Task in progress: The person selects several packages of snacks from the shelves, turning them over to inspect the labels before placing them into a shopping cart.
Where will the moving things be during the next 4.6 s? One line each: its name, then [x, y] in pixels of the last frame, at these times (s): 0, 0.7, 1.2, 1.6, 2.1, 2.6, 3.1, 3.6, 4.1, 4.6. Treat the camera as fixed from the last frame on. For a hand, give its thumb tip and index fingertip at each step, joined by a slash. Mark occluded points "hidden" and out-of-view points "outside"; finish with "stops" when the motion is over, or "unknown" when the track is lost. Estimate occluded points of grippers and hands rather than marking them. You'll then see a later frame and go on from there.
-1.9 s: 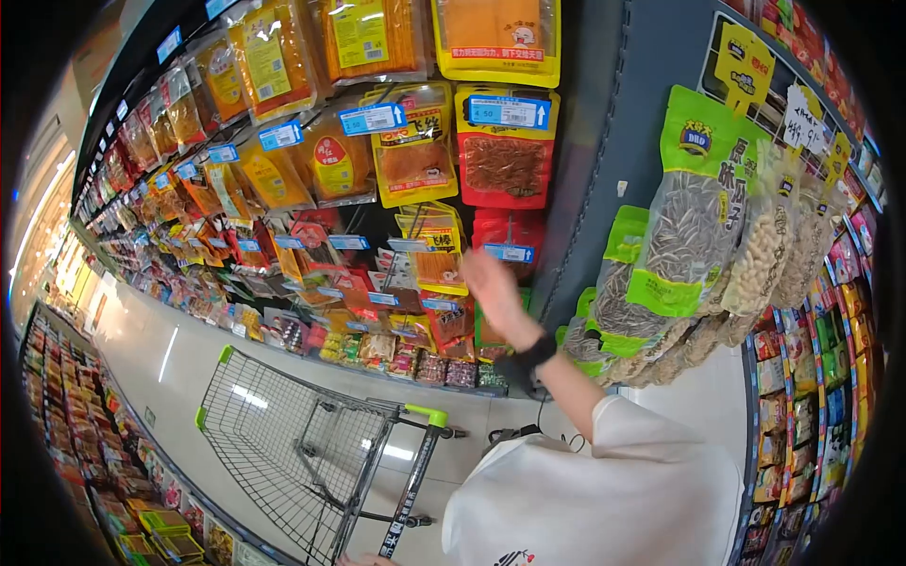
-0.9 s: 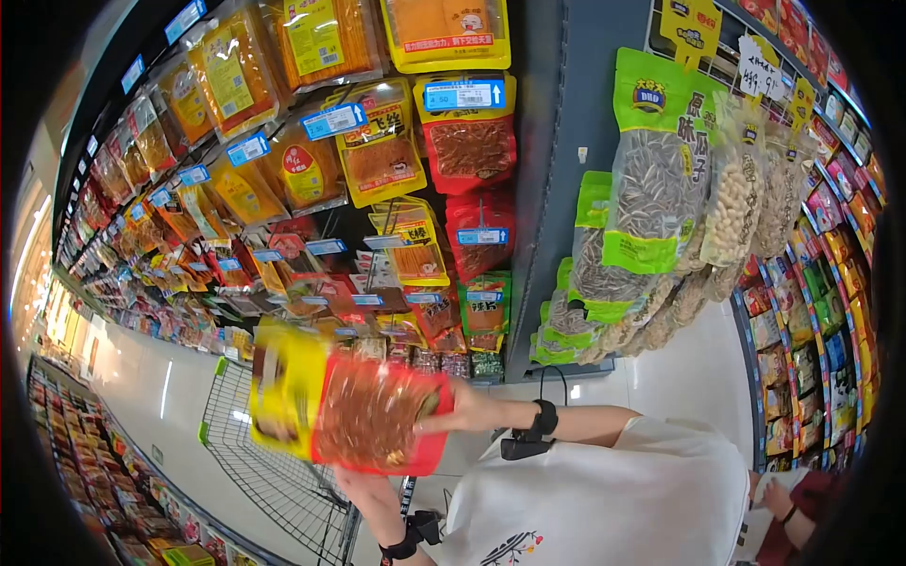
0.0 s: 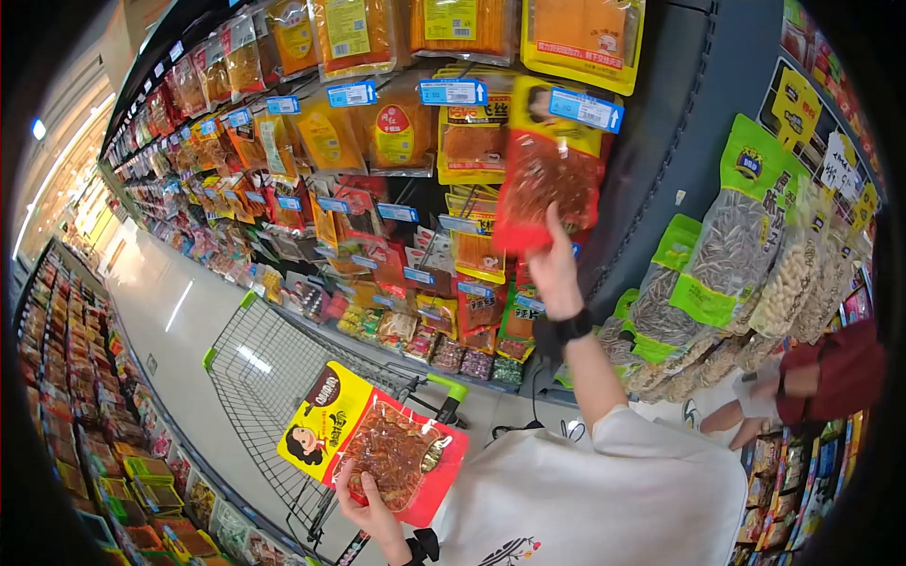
wire shopping cart with green corners: [290, 396] [290, 396] [290, 396] [302, 475] [286, 429] [252, 416] [260, 414] stops
red and yellow snack pack: [374, 446] [329, 468] [310, 511] outside outside [268, 507] [403, 429] [492, 364] [479, 303] [401, 288]
red and yellow snack pack: [553, 167] [358, 420] hidden hidden hidden hidden hidden [436, 316] [526, 284] [464, 273]
left hand: [370, 477]/[340, 461] [363, 464]/[328, 448] [330, 518]/[318, 512] outside outside [288, 517]/[250, 506] [436, 491]/[424, 462] [460, 402]/[462, 391] [472, 352]/[469, 341] [394, 318]/[405, 312]
right hand: [552, 209]/[539, 202] [436, 426]/[433, 401] [418, 462]/[390, 418] [414, 425]/[419, 419] [378, 414]/[380, 413] [341, 423]/[340, 420] [452, 415]/[444, 404] [534, 359]/[550, 332] [503, 355]/[525, 328] [524, 321]/[532, 303]

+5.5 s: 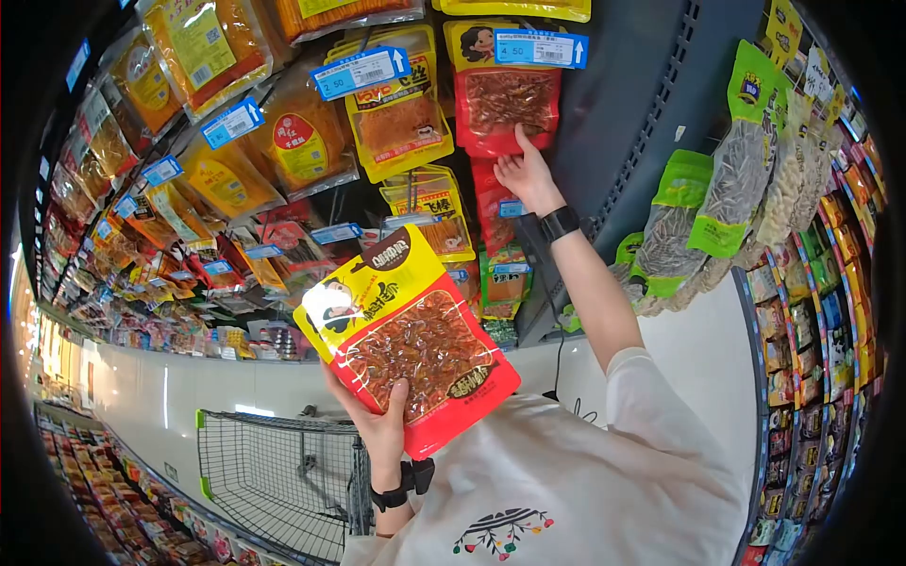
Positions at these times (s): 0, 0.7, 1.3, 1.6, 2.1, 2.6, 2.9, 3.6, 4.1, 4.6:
red and yellow snack pack: [314, 333] [372, 297] [363, 310] [375, 331] [366, 393] outside outside [236, 555] [315, 474] hidden
red and yellow snack pack: [411, 340] [409, 313] [400, 322] [407, 335] [382, 380] [290, 532] [296, 565] hidden hidden hidden
red and yellow snack pack: [507, 92] [492, 297] [492, 319] [493, 331] [391, 384] hidden hidden hidden [298, 477] [302, 469]
left hand: [404, 382]/[324, 359] [461, 357]/[418, 314] [449, 366]/[394, 326] [437, 378]/[378, 347] [415, 443]/[353, 441] outside outside outside [305, 490]/[304, 484] [349, 482]/[349, 477]
right hand: [519, 129]/[510, 148] [530, 357]/[537, 330] [590, 326]/[579, 295] [550, 335]/[531, 313] [429, 397]/[419, 378] [364, 563]/[325, 554] outside/[330, 556] [236, 535]/[219, 520] [310, 453]/[307, 450] [334, 450]/[335, 447]

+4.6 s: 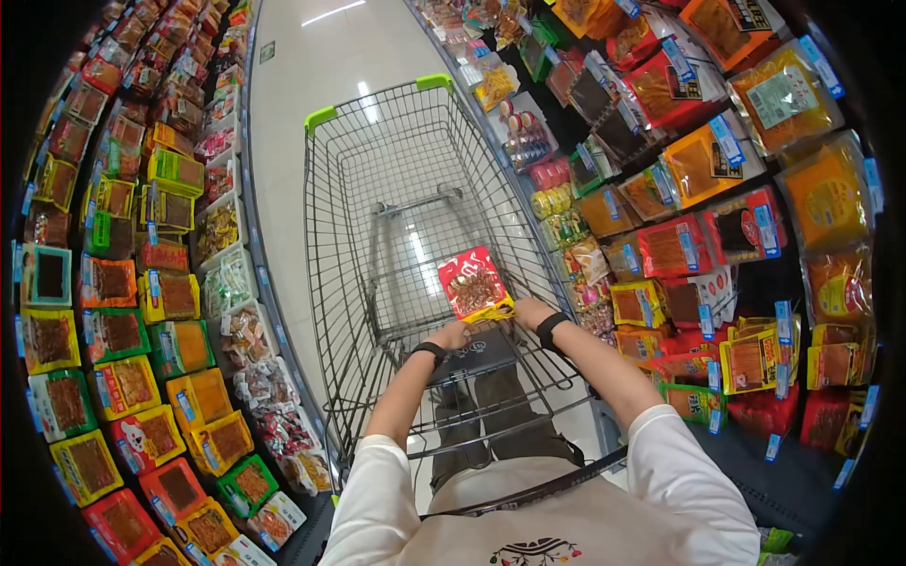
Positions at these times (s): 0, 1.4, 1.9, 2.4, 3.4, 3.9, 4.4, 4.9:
wire shopping cart with green corners: [425, 255] hidden [718, 228] stops
red and yellow snack pack: [476, 286] [479, 210] stops

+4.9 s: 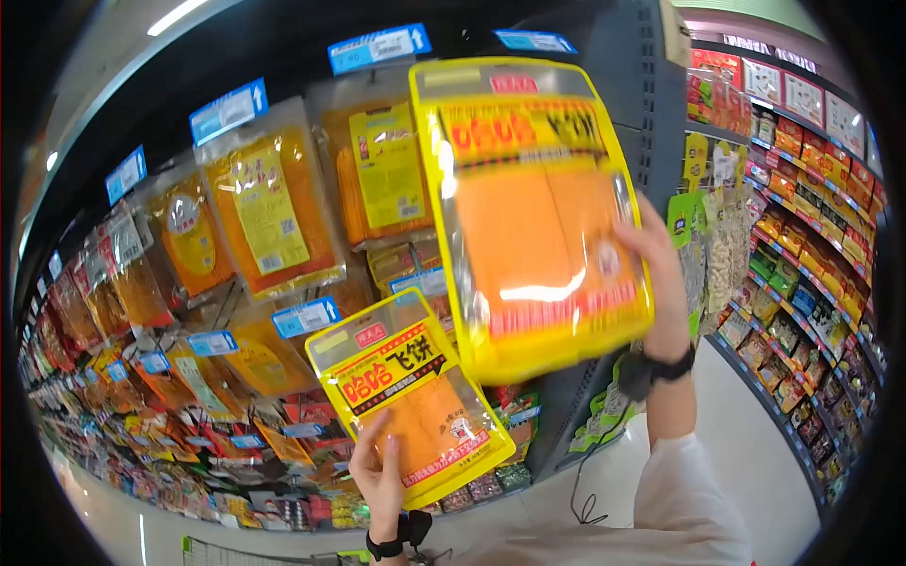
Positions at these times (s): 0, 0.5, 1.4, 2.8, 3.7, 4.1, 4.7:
yellow pack of orange flat snack: [411, 399] [371, 410] [358, 464] [419, 481] [356, 476] [387, 410] [329, 513]
yellow pack of orange flat snack: [531, 219] [405, 470] [425, 462] [461, 434] [450, 448] [428, 481] [497, 385]
left hand: [394, 438]/[384, 417] [417, 500]/[407, 491] [413, 510]/[394, 490] [405, 522]/[379, 499] [367, 507]/[345, 492] [410, 494]/[369, 481] [320, 532]/[301, 527]
right hand: [611, 227]/[602, 212] [473, 472]/[482, 449] [455, 458]/[452, 453] [458, 463]/[453, 455] [471, 441]/[467, 435] [450, 469]/[446, 467] [521, 408]/[525, 384]

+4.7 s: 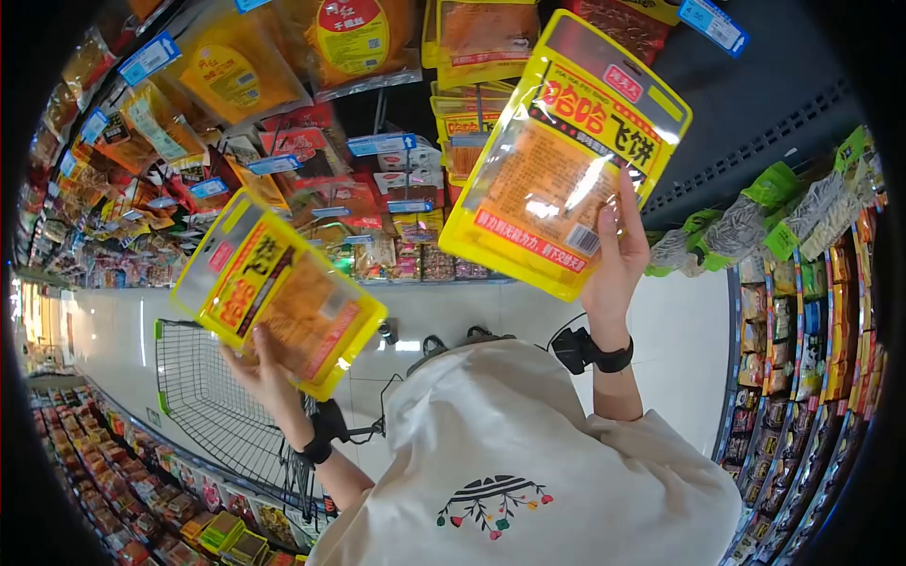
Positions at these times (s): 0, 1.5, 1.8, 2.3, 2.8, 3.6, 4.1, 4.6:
yellow pack of orange flat snack: [279, 293] [164, 420] [189, 391] hidden hidden hidden hidden hidden
yellow pack of orange flat snack: [566, 156] [195, 388] [216, 369] [274, 353] stops
left hand: [260, 327]/[238, 318] [151, 437]/[155, 433] [200, 412]/[200, 410] [250, 454]/[252, 445] unknown
right hand: [607, 208]/[621, 174] [148, 385]/[150, 383] [194, 365]/[194, 364] [229, 349]/[219, 346] unknown

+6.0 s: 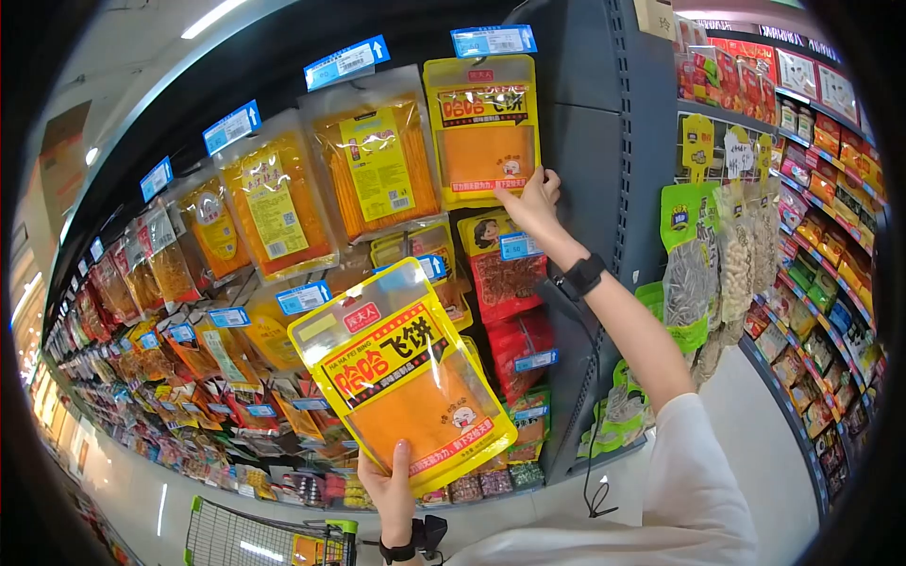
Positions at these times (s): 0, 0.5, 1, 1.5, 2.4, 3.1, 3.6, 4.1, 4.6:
yellow pack of orange flat snack: [402, 376] [397, 380] [408, 308] [430, 358] [372, 514] [398, 499] [238, 551] [235, 546] [290, 554]
yellow pack of orange flat snack: [484, 132] [474, 143] [411, 410] [406, 451] [414, 448] [351, 504] [225, 551] [219, 545] [261, 553]
left hand: [401, 443]/[385, 427] [374, 432]/[340, 414] [428, 463]/[403, 435] [452, 501]/[386, 474] [370, 535]/[357, 527] [396, 523]/[367, 513] [201, 565]/[197, 560] [227, 554]/[235, 556] outside/[305, 565]
right hand: [497, 189]/[543, 169] [504, 169]/[500, 164] [512, 428]/[506, 415] [478, 483]/[472, 462] [505, 427]/[495, 404] [436, 501]/[423, 459] [224, 508]/[219, 501] [242, 532]/[244, 533] [304, 546]/[303, 545]

